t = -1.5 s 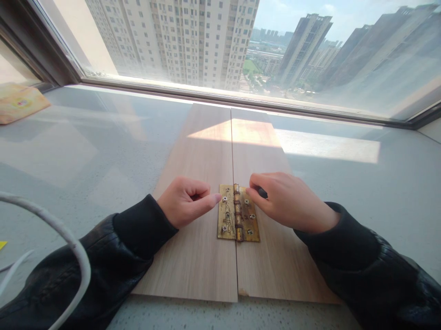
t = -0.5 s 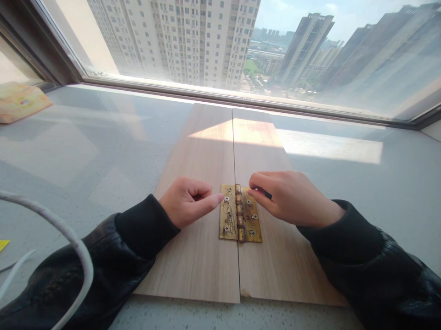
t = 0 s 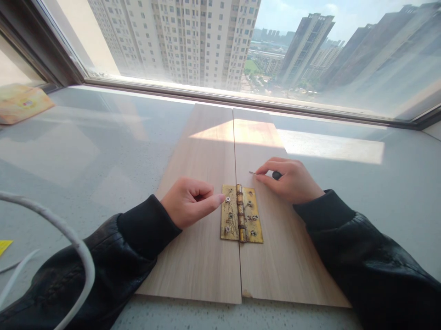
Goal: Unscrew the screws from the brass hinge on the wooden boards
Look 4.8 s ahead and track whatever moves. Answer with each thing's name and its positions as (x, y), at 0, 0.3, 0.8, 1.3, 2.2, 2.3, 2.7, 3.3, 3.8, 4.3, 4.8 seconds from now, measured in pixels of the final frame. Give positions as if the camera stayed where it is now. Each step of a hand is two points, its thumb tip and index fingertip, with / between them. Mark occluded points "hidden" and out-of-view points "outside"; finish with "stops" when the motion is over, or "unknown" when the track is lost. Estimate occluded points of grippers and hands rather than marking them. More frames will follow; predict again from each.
black-handled screwdriver: (276, 175) (294, 169) (274, 195) (273, 193) (262, 203) (261, 196) (256, 187) (262, 187) (262, 200) (255, 188) (255, 196)
right hand: (260, 175)/(258, 176) (281, 160)/(282, 155) (304, 169)/(285, 195) (281, 183)/(279, 186) (254, 185)/(257, 206) (249, 186)/(261, 206) (261, 172)/(247, 180) (256, 175)/(260, 190) (251, 180)/(261, 206) (260, 173)/(241, 171) (256, 191)/(251, 194)

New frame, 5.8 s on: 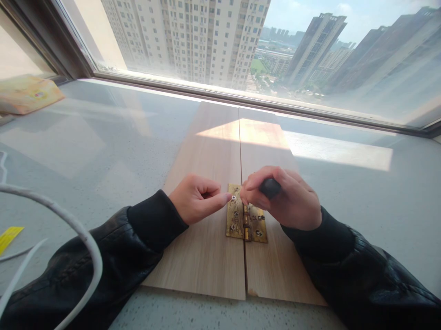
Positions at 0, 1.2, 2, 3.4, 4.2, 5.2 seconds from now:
black-handled screwdriver: (268, 189) (285, 184) (281, 188) hidden (274, 178) (312, 201)
silver screw: hidden hidden (258, 203) hidden (254, 180) (258, 183)
right hand: (280, 169)/(250, 187) (298, 172)/(268, 194) (303, 179)/(273, 183) (295, 165)/(302, 183) (258, 180)/(262, 182) (316, 166)/(318, 200)

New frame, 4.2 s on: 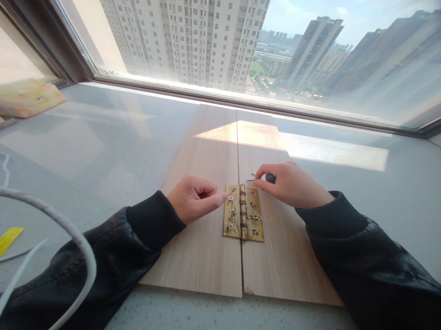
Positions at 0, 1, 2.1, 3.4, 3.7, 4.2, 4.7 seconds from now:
black-handled screwdriver: (270, 178) (302, 199) (284, 204) (279, 213) (280, 211) (285, 213) (278, 209)
right hand: (255, 180)/(259, 182) (305, 166)/(307, 198) (282, 182)/(279, 201) (293, 220)/(274, 205) (300, 215)/(285, 204) (310, 213)/(285, 209) (295, 203)/(272, 197)

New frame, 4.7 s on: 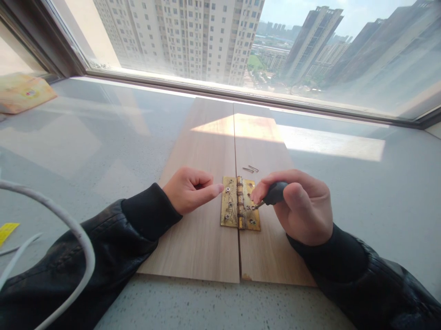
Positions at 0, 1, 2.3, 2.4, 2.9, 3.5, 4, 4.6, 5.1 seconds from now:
black-handled screwdriver: (272, 195) (283, 201) (279, 199) (267, 195) (280, 198) (267, 191) (284, 210) (268, 193) (286, 199)
right hand: (289, 188)/(266, 184) (301, 181)/(276, 207) (284, 185)/(280, 199) (276, 180)/(268, 185) (284, 172)/(278, 198) (271, 175)/(260, 174) (273, 195)/(290, 221) (277, 181)/(257, 177) (287, 198)/(284, 206)

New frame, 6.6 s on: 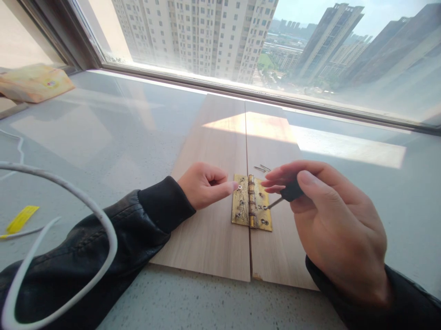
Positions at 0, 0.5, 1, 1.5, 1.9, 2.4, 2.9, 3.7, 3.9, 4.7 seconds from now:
black-handled screwdriver: (290, 192) (309, 200) (287, 193) (292, 197) (288, 194) (307, 201) (292, 197) (290, 197) (289, 200) (293, 199)
right hand: (299, 171)/(281, 173) (308, 192)/(314, 209) (293, 177)/(280, 180) (301, 185)/(298, 185) (295, 184)/(281, 183) (306, 195)/(303, 201) (303, 186)/(290, 185) (305, 186)/(293, 182) (303, 192)/(288, 189) (307, 188)/(297, 181)

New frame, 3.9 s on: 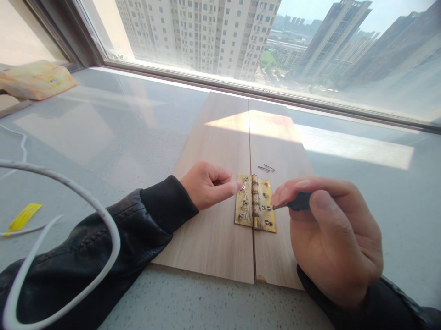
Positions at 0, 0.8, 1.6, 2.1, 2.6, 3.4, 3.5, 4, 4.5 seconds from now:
black-handled screwdriver: (298, 203) (302, 201) (297, 201) (312, 211) (297, 204) (301, 203) (301, 193) (312, 198) (316, 197)
right hand: (312, 194)/(297, 191) (316, 190)/(307, 183) (306, 184)/(302, 179) (310, 192)/(314, 217) (301, 191)/(291, 191) (306, 181)/(289, 195) (303, 176)/(297, 183) (294, 203)/(330, 213) (305, 203)/(334, 204)

